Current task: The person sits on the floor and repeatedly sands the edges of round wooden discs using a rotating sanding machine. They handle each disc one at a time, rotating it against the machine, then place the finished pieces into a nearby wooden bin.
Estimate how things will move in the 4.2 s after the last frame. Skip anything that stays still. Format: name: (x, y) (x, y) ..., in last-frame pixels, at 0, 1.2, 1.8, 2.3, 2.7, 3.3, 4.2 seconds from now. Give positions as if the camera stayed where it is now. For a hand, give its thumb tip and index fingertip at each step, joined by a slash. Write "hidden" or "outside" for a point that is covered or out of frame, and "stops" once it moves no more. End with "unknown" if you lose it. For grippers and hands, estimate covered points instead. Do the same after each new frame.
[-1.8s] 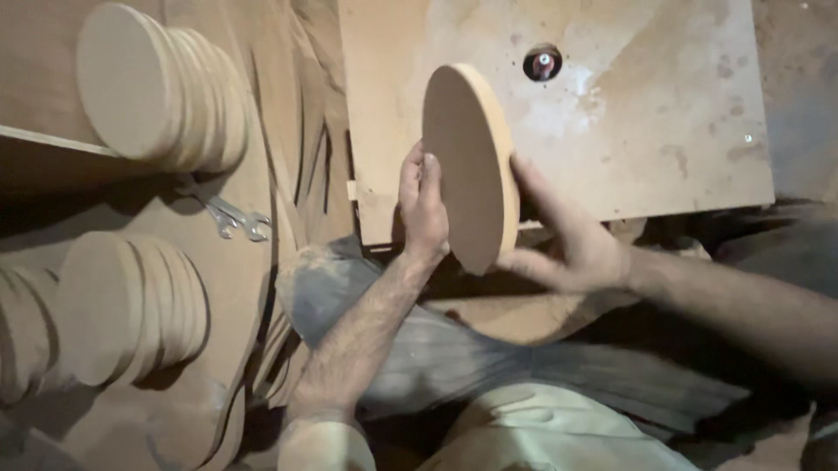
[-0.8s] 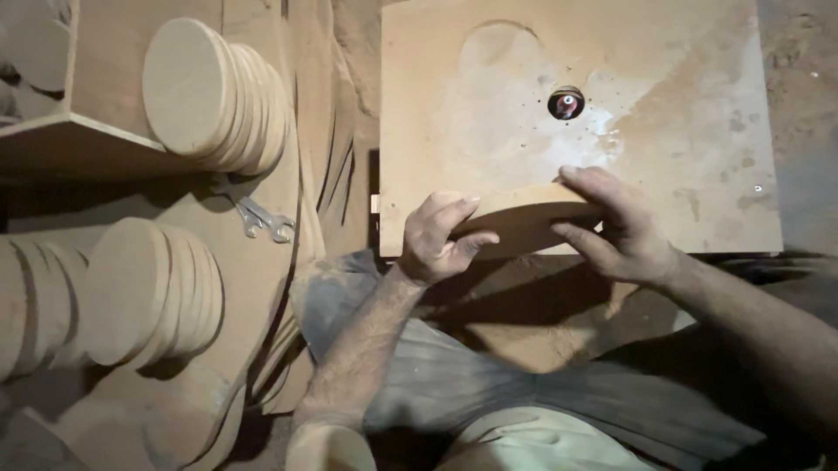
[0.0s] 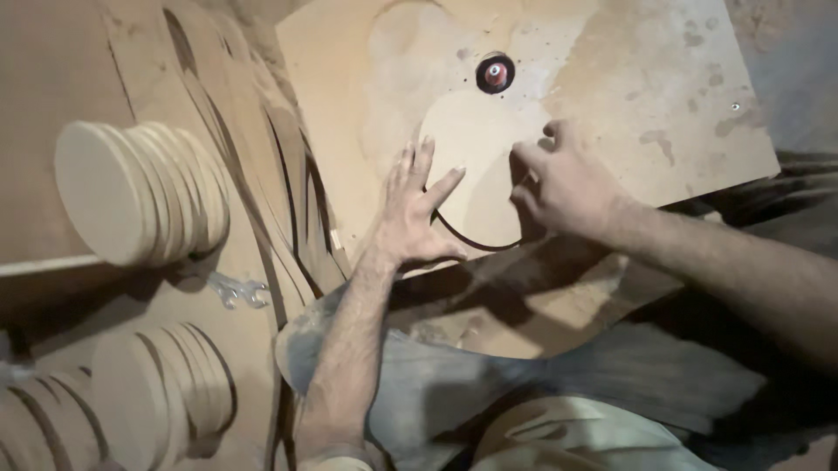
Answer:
oval wooden disc: (477, 167) (482, 165) (471, 167) (460, 157) (447, 141) (456, 149) (463, 141)
left hand: (467, 258)/(459, 167) (478, 247)/(460, 147) (477, 244)/(451, 140) (486, 220)/(432, 132) (468, 200)/(410, 120) (462, 191)/(430, 121) (456, 203)/(419, 122)
right hand: (515, 194)/(516, 150) (527, 250)/(516, 160) (514, 236)/(500, 198) (520, 223)/(489, 175) (511, 202)/(475, 159) (439, 128)/(440, 107) (422, 114)/(420, 97)

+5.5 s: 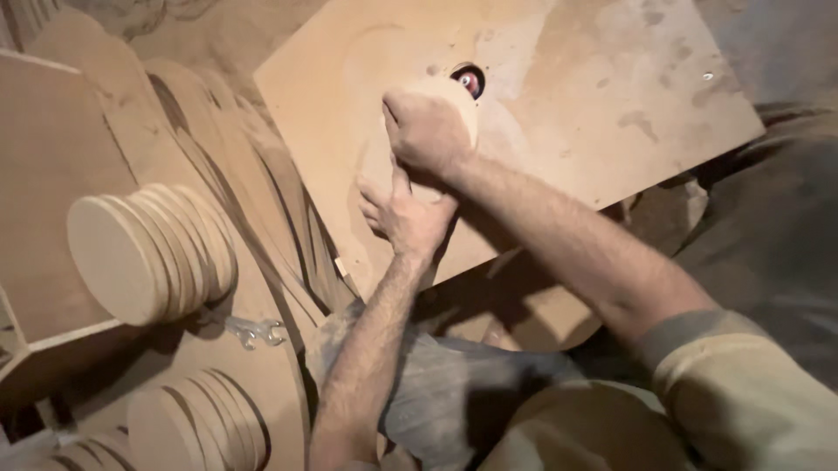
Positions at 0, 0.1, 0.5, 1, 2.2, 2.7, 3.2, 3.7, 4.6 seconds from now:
oval wooden disc: (422, 147) (418, 140) (426, 139) (430, 141) (443, 133) (445, 137) (428, 125) (413, 120) (436, 129)
left hand: (459, 191)/(398, 151) (451, 187)/(399, 152) (460, 195)/(404, 155) (463, 200)/(419, 172) (450, 221)/(427, 134) (446, 225)/(425, 148) (452, 204)/(419, 136) (453, 175)/(411, 121) (441, 200)/(416, 130)
right hand: (383, 105)/(390, 112) (393, 105)/(396, 110) (390, 114)/(396, 120) (390, 114)/(396, 116) (404, 131)/(405, 98) (411, 134)/(411, 107) (391, 133)/(389, 115) (378, 117)/(377, 100) (410, 112)/(404, 94)

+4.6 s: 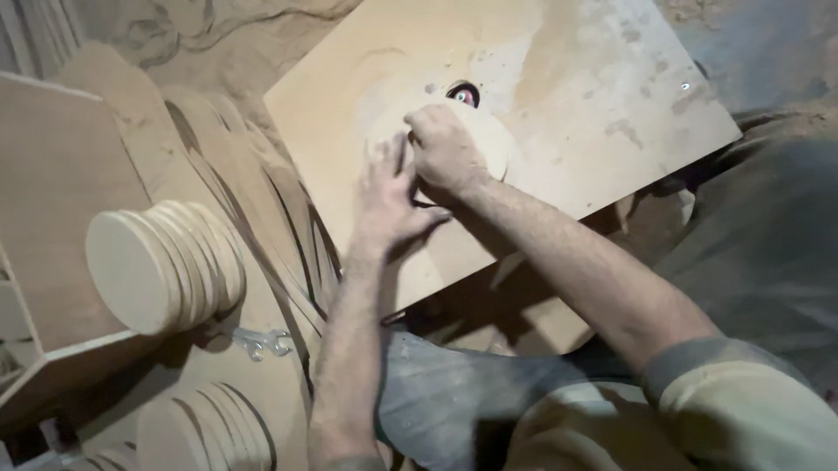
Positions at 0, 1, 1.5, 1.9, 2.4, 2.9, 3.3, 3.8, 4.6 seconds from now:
oval wooden disc: (439, 149) (426, 156) (424, 160) (428, 162) (434, 162) (443, 163) (445, 170) (456, 171) (432, 154)
left hand: (446, 216)/(420, 151) (456, 213)/(404, 158) (470, 207)/(411, 173) (450, 208)/(411, 174) (470, 213)/(419, 183) (477, 236)/(443, 202) (451, 245)/(420, 165) (433, 245)/(417, 177) (447, 211)/(403, 165)
right hand: (414, 135)/(407, 118) (391, 144)/(382, 128) (387, 141)/(382, 129) (406, 123)/(401, 116) (397, 125)/(398, 130) (405, 128)/(412, 130) (406, 115)/(406, 114) (401, 132)/(399, 122) (370, 124)/(376, 123)

